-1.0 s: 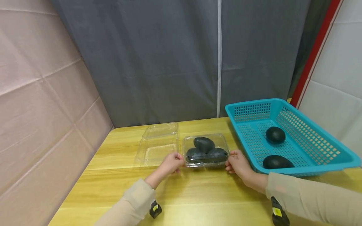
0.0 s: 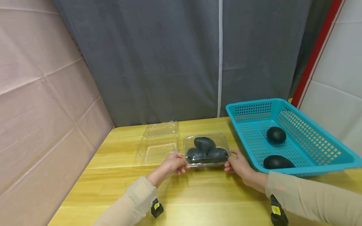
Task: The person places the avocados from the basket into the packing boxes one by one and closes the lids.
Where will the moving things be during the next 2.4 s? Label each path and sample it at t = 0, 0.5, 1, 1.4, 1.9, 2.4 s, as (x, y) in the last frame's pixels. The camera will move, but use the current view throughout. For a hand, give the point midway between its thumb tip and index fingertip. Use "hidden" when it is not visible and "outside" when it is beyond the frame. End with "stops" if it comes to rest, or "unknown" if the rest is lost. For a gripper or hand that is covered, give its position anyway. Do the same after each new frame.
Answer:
right hand: (232, 156) (229, 165) (219, 169) (212, 158) (209, 154) unknown

